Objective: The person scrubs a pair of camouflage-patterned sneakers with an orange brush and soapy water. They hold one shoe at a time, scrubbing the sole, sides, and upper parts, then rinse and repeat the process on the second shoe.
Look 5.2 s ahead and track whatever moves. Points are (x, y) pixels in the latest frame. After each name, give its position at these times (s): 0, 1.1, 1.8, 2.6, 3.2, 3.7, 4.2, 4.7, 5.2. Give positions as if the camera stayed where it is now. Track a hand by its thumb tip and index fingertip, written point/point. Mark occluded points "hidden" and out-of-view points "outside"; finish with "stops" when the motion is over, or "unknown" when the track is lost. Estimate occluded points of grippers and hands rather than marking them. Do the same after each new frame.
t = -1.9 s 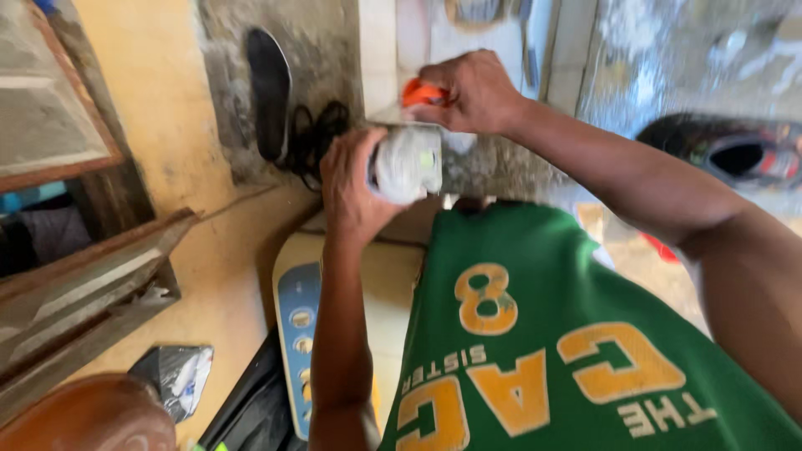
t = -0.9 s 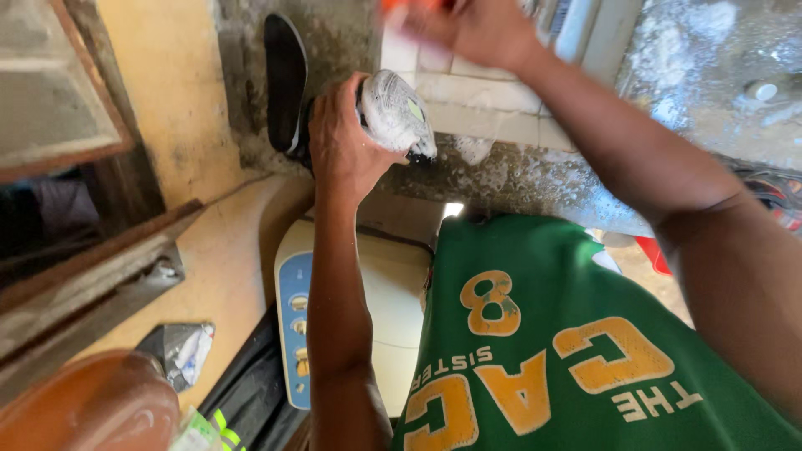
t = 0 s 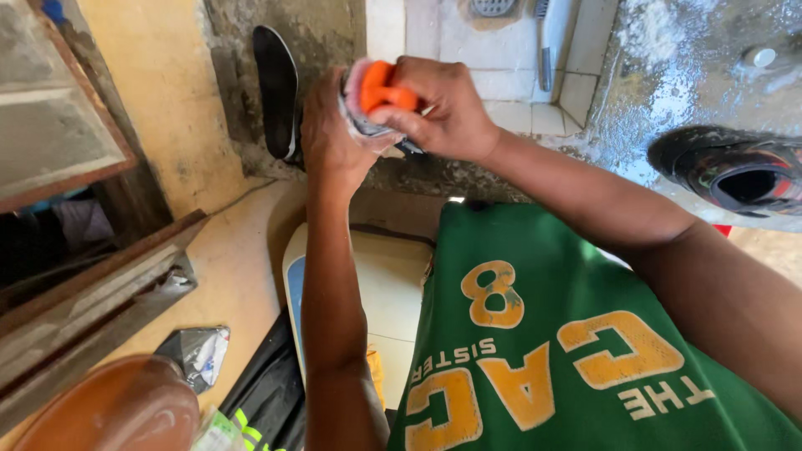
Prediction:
camouflage sneaker: (371, 120) (398, 147) (408, 208) (436, 145) (451, 144) (440, 131) (456, 89) (451, 127) (403, 133)
orange scrub brush: (376, 89) (420, 99) (407, 175) (454, 156) (465, 149) (483, 54) (469, 124) (509, 43) (438, 143)
left hand: (393, 138)/(340, 71) (424, 167)/(379, 115) (428, 214)/(402, 151) (446, 151)/(440, 100) (466, 170)/(461, 103) (420, 143)/(377, 117) (438, 69)/(425, 57) (441, 80)/(428, 68) (395, 110)/(390, 110)
right hand: (397, 120)/(413, 107) (395, 121)/(405, 105) (413, 182)/(416, 160) (446, 186)/(453, 151) (476, 175)/(470, 126) (465, 135)/(489, 72) (465, 186)/(461, 179) (477, 83)/(505, 52) (449, 151)/(465, 144)

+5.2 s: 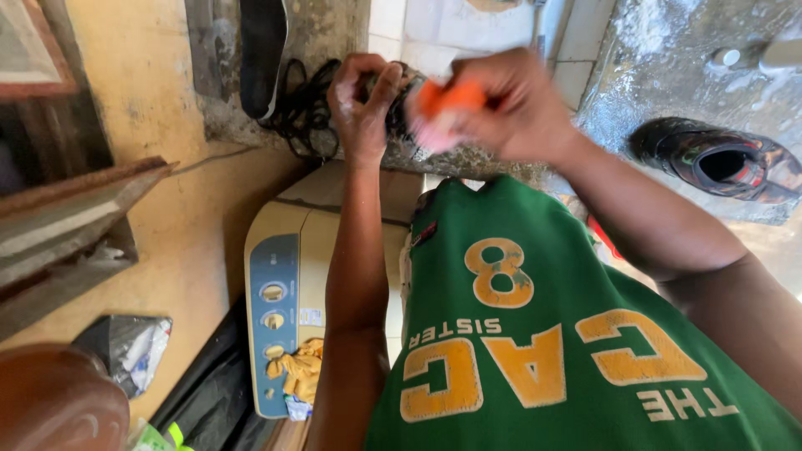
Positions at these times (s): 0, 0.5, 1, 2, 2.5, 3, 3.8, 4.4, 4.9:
camouflage sneaker: (399, 103) (413, 88) (427, 107) (372, 130) (369, 137) (379, 114) (372, 154) (383, 115) (380, 137)
orange scrub brush: (445, 108) (437, 119) (500, 78) (440, 102) (445, 50) outside (371, 127) (371, 130) outside
left hand: (394, 76)/(386, 78) (405, 64)/(398, 73) (403, 54)/(395, 64) (288, 113)/(302, 119) (299, 162)/(299, 139) (351, 152)/(326, 120) (356, 179)/(336, 155) (338, 157)/(322, 144) (343, 171)/(327, 149)
right hand: (459, 115)/(470, 113) (428, 138)/(441, 116) (470, 92)/(492, 87) (433, 109)/(441, 107) unknown

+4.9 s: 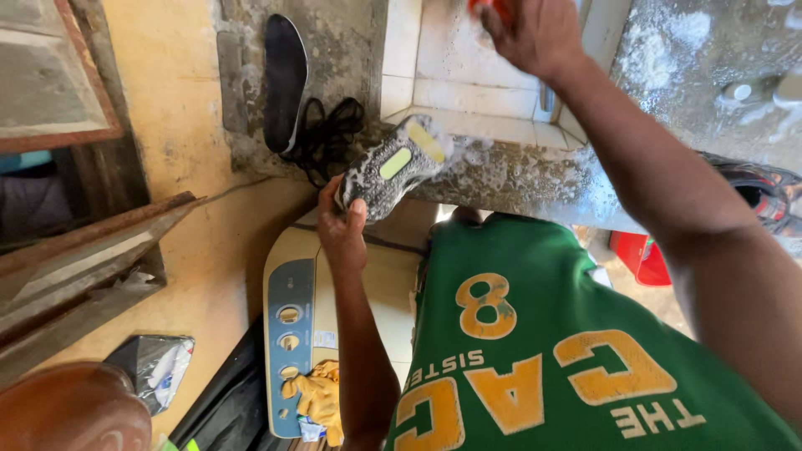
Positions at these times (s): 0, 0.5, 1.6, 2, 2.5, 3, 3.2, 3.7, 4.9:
camouflage sneaker: (393, 167) (379, 155) (351, 147) (355, 142) (386, 177) (399, 156) (383, 134) (395, 147) (409, 145)
orange scrub brush: (491, 9) hidden (355, 168) (343, 159) (391, 141) (450, 153) (391, 155) (425, 159) (447, 158)
left hand: (357, 200)/(344, 178) (337, 158)/(332, 158) (308, 160)/(312, 158) (323, 161)/(325, 163) (336, 163)/(344, 164) (346, 144)/(354, 155) (351, 139)/(357, 148) (357, 139)/(360, 140) (371, 134)/(371, 126)

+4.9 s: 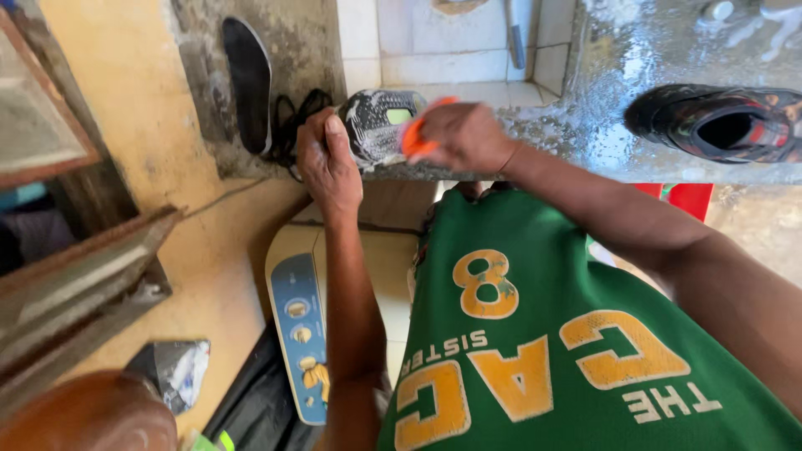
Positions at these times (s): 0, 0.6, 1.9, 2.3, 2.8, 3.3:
camouflage sneaker: (382, 127) (387, 143) (369, 139) (376, 139) (394, 149) (385, 124)
orange scrub brush: (422, 134) (434, 124) (403, 136) (456, 98) (408, 10) outside
left hand: (340, 121)/(341, 113) (348, 141)/(351, 125) (361, 149)/(358, 167) (383, 166)/(346, 148) (384, 178)/(366, 155) (401, 157)/(352, 134)
right hand: (415, 171)/(425, 152) (409, 153)/(427, 142) (391, 160)/(396, 142) (446, 97)/(447, 101) (376, 19)/(407, 6) outside

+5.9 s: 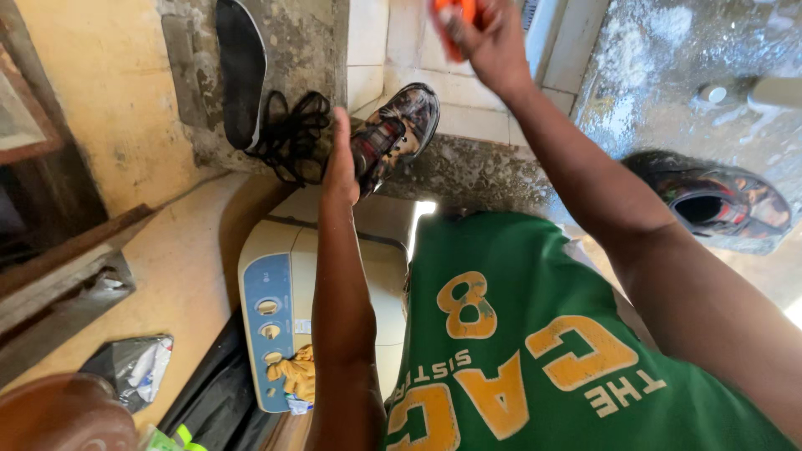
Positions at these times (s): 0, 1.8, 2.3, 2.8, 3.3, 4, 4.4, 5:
camouflage sneaker: (393, 133) (387, 178) (374, 184) (359, 166) (359, 164) (399, 154) (393, 157) (365, 209)
orange scrub brush: hidden hidden (419, 96) (407, 110) (399, 84) (459, 69) (438, 132) (363, 138)
left hand: (329, 108)/(354, 110) (464, 194)/(416, 163) (448, 199)/(407, 159) (401, 176)/(400, 166) (394, 173)/(389, 161) (392, 170)/(388, 149) (381, 171)/(382, 138) (335, 186)/(344, 161)

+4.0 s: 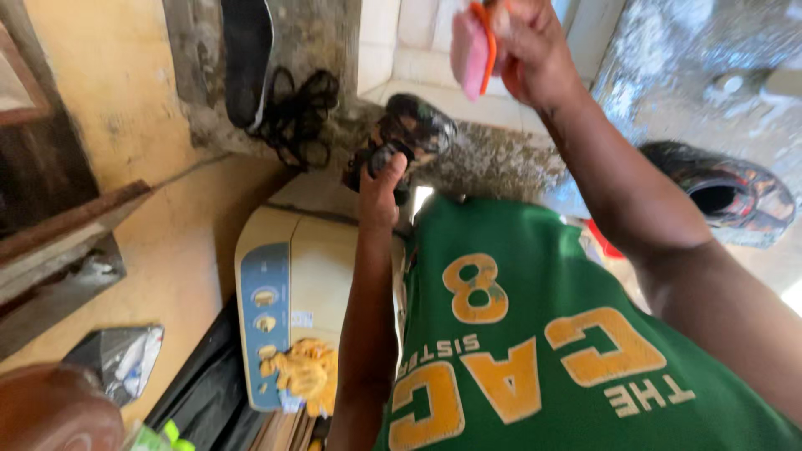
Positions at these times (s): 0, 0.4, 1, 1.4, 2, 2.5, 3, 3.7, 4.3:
camouflage sneaker: (403, 142) (398, 145) (367, 198) (377, 201) (390, 172) (388, 155) (398, 159) (392, 167) (409, 163)
orange scrub brush: (477, 50) (450, 117) (369, 123) (396, 137) (452, 100) (410, 142) (450, 70) (415, 93) (404, 121)
left hand: (397, 158)/(392, 138) (385, 158)/(387, 125) (337, 172)/(346, 148) (357, 177)/(367, 158) (385, 185)/(382, 172) (393, 147)/(384, 123) (403, 157)/(390, 115) (387, 125)/(380, 111) (379, 102)/(374, 97)
right hand: (492, 14)/(492, 47) (429, 120)/(458, 126) (373, 139)/(379, 133) (397, 139)/(396, 126) (444, 98)/(447, 105) (412, 140)/(419, 130) (411, 57)/(426, 78) (399, 144)/(396, 121) (387, 154)/(393, 131)

